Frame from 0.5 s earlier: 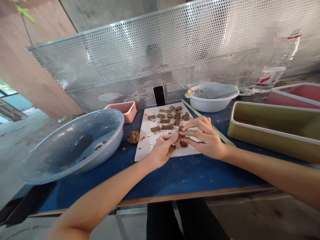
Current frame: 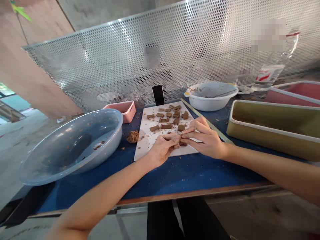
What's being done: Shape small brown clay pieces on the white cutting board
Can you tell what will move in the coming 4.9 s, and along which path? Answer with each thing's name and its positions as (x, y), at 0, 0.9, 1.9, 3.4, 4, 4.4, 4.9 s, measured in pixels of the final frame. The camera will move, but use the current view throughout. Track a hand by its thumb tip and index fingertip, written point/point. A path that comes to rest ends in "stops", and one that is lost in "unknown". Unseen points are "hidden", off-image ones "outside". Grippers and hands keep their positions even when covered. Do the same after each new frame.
small brown clay piece: (180, 137) (178, 135) (165, 135) (177, 132) (180, 136) stops
left hand: (182, 137)/(177, 145) (181, 135)/(177, 143) (167, 126)/(172, 125) (178, 134)/(179, 137) (181, 139)/(179, 141) (181, 138)/(178, 144) (181, 136)/(173, 145)

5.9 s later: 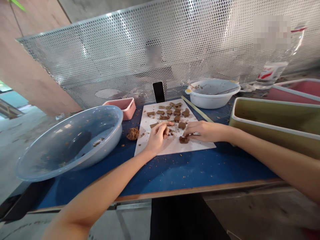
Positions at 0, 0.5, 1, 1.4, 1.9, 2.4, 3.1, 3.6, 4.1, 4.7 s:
left hand: (168, 122)/(173, 126) (169, 123)/(174, 127) (169, 123)/(173, 127) (169, 125)/(174, 129) (171, 133)/(176, 133) (171, 133)/(176, 133) (170, 133)/(176, 133) (171, 133)/(176, 133) (171, 139)/(175, 141) (174, 144)/(176, 150)

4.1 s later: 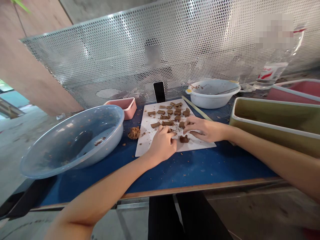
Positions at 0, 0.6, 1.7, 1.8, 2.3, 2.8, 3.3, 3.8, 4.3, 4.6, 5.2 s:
small brown clay piece: hidden hidden hidden hidden hidden hidden hidden hidden (168, 135) (170, 134) (177, 132)
left hand: (172, 138)/(175, 140) (174, 143)/(176, 149) (173, 141)/(176, 148) (174, 141)/(177, 148) (172, 139)/(176, 146) (171, 137)/(175, 142) (170, 135)/(175, 139) (165, 131)/(172, 131) (171, 136)/(173, 133) (164, 137)/(167, 135) (181, 136)/(179, 136)
right hand: (191, 133)/(184, 135) (191, 134)/(184, 138) (191, 134)/(184, 138) (191, 134)/(184, 139) (190, 134)/(184, 137) (187, 141)/(184, 141) (187, 140)/(185, 140) (187, 137)/(182, 135) (187, 134)/(182, 134) (187, 134)/(182, 134) (183, 138)/(176, 131)

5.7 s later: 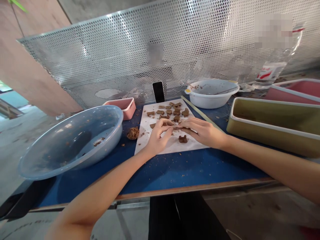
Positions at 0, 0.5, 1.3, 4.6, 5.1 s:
small brown clay piece: (175, 127) (174, 127) (176, 127) hidden (168, 131)
left hand: (174, 129)/(177, 132) (172, 132)/(176, 129) (171, 131)/(176, 130) (170, 131)/(176, 130) (168, 128)/(169, 130)
right hand: (184, 131)/(176, 130) (184, 128)/(187, 132) (183, 132)/(176, 129) unknown

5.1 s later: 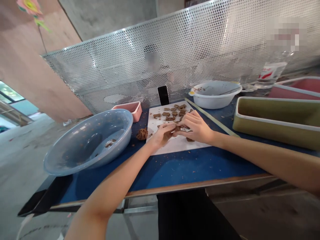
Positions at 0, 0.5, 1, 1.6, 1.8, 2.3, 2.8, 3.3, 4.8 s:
small brown clay piece: (177, 129) (179, 126) (179, 127) (179, 124) (178, 125) (179, 124) (179, 124) (178, 124) (167, 128)
left hand: (177, 125)/(177, 129) (180, 125)/(176, 134) (181, 125)/(177, 132) (181, 123)/(179, 129) (180, 122)/(178, 128) (180, 121)/(177, 128) (180, 124)/(175, 131) (178, 121)/(176, 129) (168, 116)/(171, 123)
right hand: (174, 131)/(179, 127) (180, 129)/(177, 125) (180, 128)/(181, 129) (181, 126)/(178, 124) (180, 127)/(177, 124) (180, 126)/(177, 123) (182, 126)/(179, 128) (180, 126)/(177, 121) (180, 123)/(182, 123)

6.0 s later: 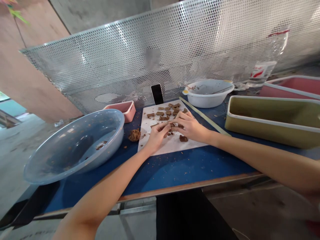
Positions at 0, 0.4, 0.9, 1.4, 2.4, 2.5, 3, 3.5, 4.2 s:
small brown clay piece: (170, 125) (164, 130) stops
left hand: (172, 124)/(169, 132) (167, 122)/(166, 130) (165, 121)/(168, 127) (166, 122)/(168, 128) (166, 122)/(165, 130) (166, 122)/(167, 130) (166, 123)/(168, 129) stops
right hand: (172, 128)/(169, 124) (172, 127)/(172, 128) (171, 129)/(170, 129) (171, 130)/(173, 131) (171, 130)/(170, 130) (171, 131)/(171, 131) (172, 131)/(175, 133) (172, 128)/(169, 129) (171, 130)/(176, 131)

